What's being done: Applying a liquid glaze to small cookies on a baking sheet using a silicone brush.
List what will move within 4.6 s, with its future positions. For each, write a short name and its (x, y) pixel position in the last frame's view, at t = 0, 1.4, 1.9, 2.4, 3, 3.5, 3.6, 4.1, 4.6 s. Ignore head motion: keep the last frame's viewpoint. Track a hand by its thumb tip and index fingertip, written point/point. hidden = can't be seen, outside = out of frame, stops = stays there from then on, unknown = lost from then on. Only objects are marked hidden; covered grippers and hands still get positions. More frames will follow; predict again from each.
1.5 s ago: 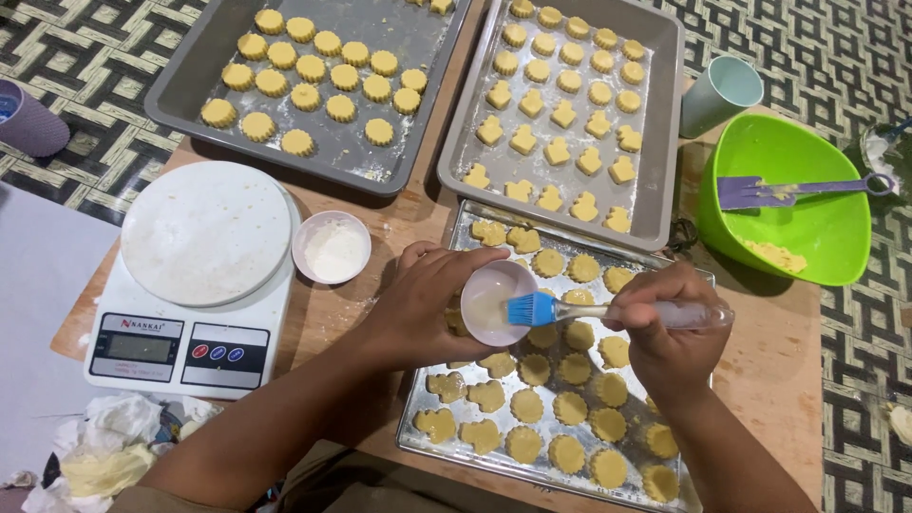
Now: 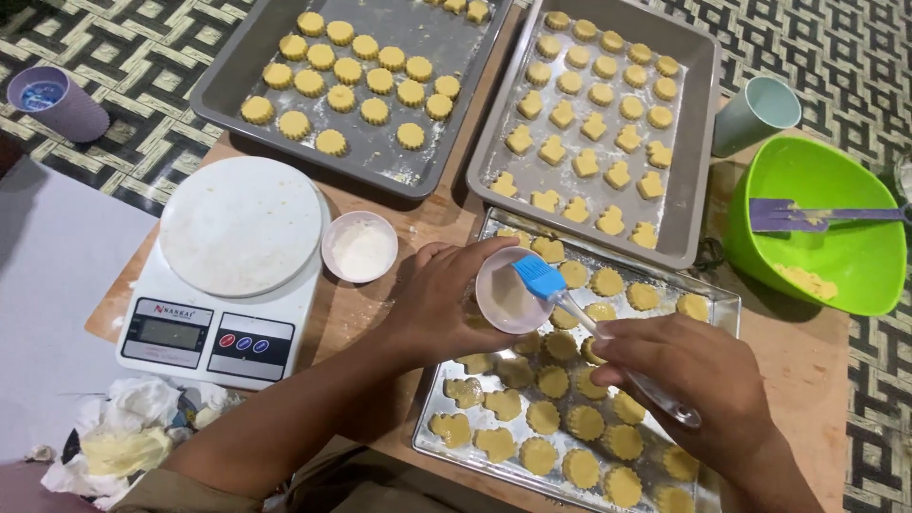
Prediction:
small pink bowl of glaze: (514, 291) (515, 291) (518, 300) (517, 295) (499, 256) stops
blue silicone brush with clear handle: (598, 333) (581, 348) (586, 330) (593, 338) (684, 319) (634, 331) (627, 335) (634, 333) (623, 338)
left hand: (523, 345)/(518, 244) (520, 346)/(518, 244) (519, 353)/(523, 252) (523, 353)/(522, 250) (519, 310)/(486, 214) stops
right hand: (590, 381)/(600, 348) (591, 393)/(587, 368) (594, 380)/(592, 348) (597, 382)/(595, 357) (749, 317)/(722, 317) (674, 318)/(647, 323) (659, 320)/(638, 329) (661, 316)/(643, 327) (649, 333)/(629, 334)

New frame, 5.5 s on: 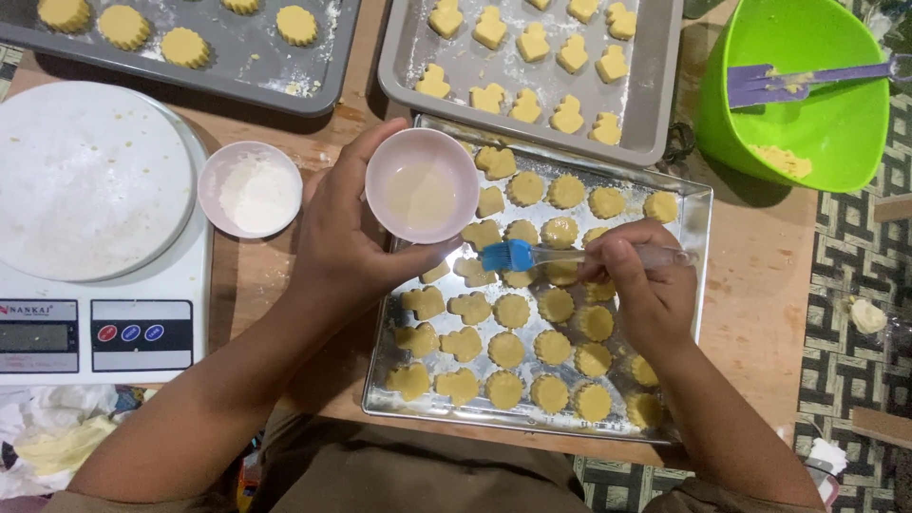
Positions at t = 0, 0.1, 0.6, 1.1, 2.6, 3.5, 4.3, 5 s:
blue silicone brush with clear handle: (586, 256) (573, 263) (557, 270) (555, 275) (566, 262) (594, 256) stops
right hand: (612, 247)/(590, 252) (604, 259)/(584, 259) (582, 272)/(561, 266) (576, 276)/(557, 270) (591, 258)/(570, 260) (624, 242)/(599, 250) (614, 246)/(591, 262) (628, 244)/(606, 256)

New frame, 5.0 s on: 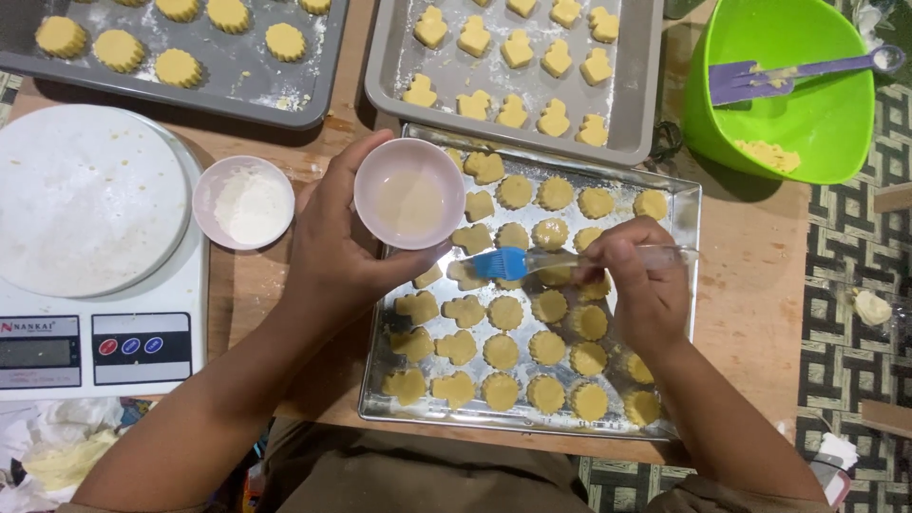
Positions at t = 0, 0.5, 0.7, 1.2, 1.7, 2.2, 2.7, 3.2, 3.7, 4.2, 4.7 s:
blue silicone brush with clear handle: (581, 259) (588, 252) (557, 266) (551, 266) (548, 273) (543, 275) (548, 274) (551, 271) (561, 264) (544, 276) (559, 261)
right hand: (615, 243)/(595, 255) (619, 229)/(602, 245) (580, 250)/(560, 270) (574, 249)/(553, 268) (573, 262)/(556, 273) (562, 272)/(544, 270) (568, 269)/(547, 271) (576, 261)/(559, 272) (588, 252)/(569, 268) (562, 268)/(547, 276) (579, 249)/(564, 262)

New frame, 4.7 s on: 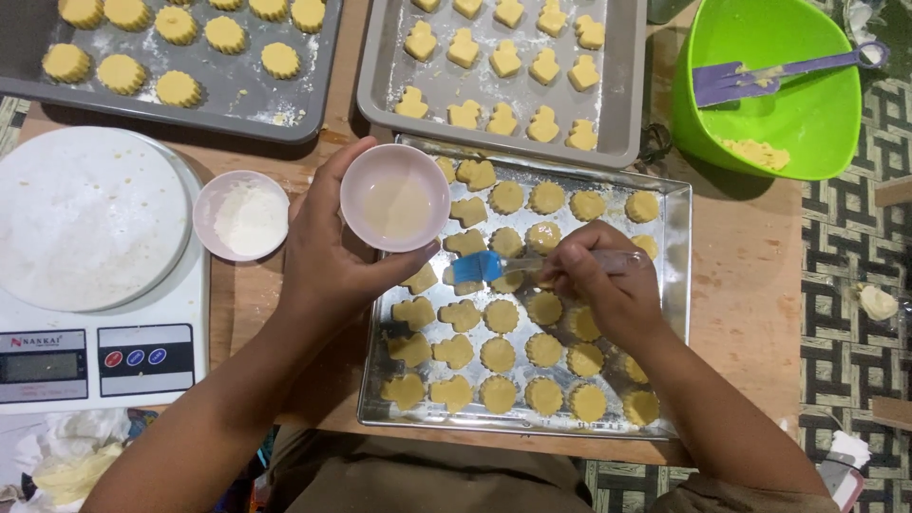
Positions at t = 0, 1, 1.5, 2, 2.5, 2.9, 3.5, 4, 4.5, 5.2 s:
blue silicone brush with clear handle: (550, 264) (560, 267) (595, 249) (593, 249) (592, 249) (568, 259) (559, 264) (564, 265) (567, 265) (545, 273)
right hand: (569, 251)/(555, 264) (589, 247)/(572, 266) (630, 221)/(609, 241) (630, 221)/(610, 241) (629, 221)/(608, 242) (600, 239)/(583, 254) (584, 246)/(575, 264) (590, 244)/(578, 260) (591, 238)/(578, 257) (567, 254)/(558, 272)

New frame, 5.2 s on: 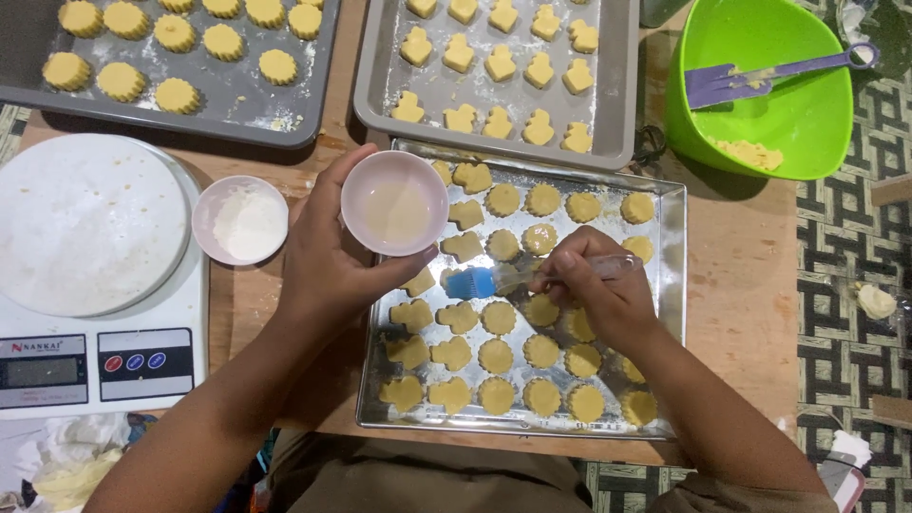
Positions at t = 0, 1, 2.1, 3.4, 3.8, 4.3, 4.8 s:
small pink bowl of glaze: (395, 204) (393, 203) (311, 275) (331, 259) stops
blue silicone brush with clear handle: (542, 274) (541, 273) (560, 257) (601, 202) (488, 179) (395, 201) (386, 207)
left hand: (429, 258)/(371, 155) (428, 259)/(370, 154) (355, 322)/(271, 226) (336, 350)/(315, 316) (352, 371)/(356, 326) stops
right hand: (563, 254)/(554, 272) (562, 254)/(550, 272) (580, 232)/(565, 252) (636, 199)/(623, 202) (503, 177)/(502, 172) (392, 172)/(394, 222) (379, 181)/(388, 229)

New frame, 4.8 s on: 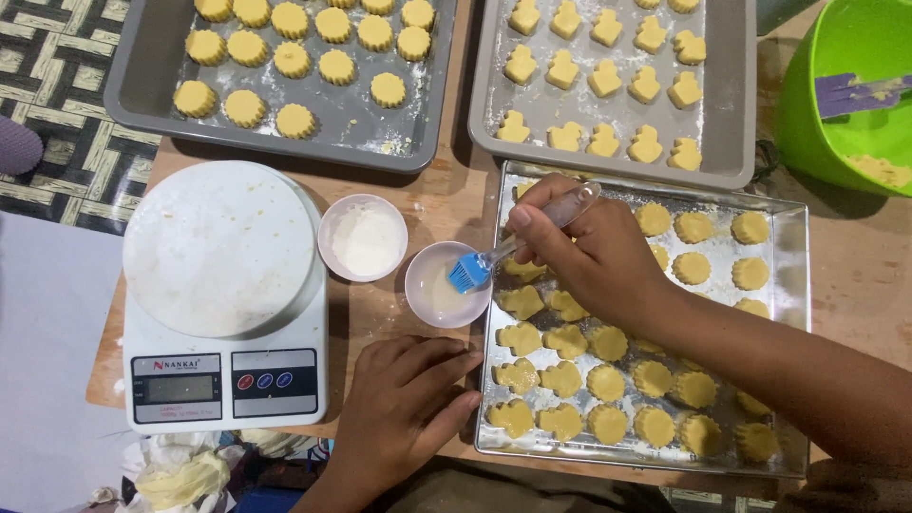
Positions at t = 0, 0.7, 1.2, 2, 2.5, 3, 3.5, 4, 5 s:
blue silicone brush with clear handle: (519, 237) (512, 291) (527, 309) (777, 242) (691, 266) (688, 270) (688, 269) (680, 283) (696, 278)
right hand: (519, 212)/(514, 258) (495, 328)/(503, 305) (513, 342)/(520, 323) (863, 229)/(835, 234) (744, 258)/(730, 259) (742, 266)/(729, 263) (736, 263)/(719, 259) (719, 301)/(710, 296) (754, 286)/(722, 282)

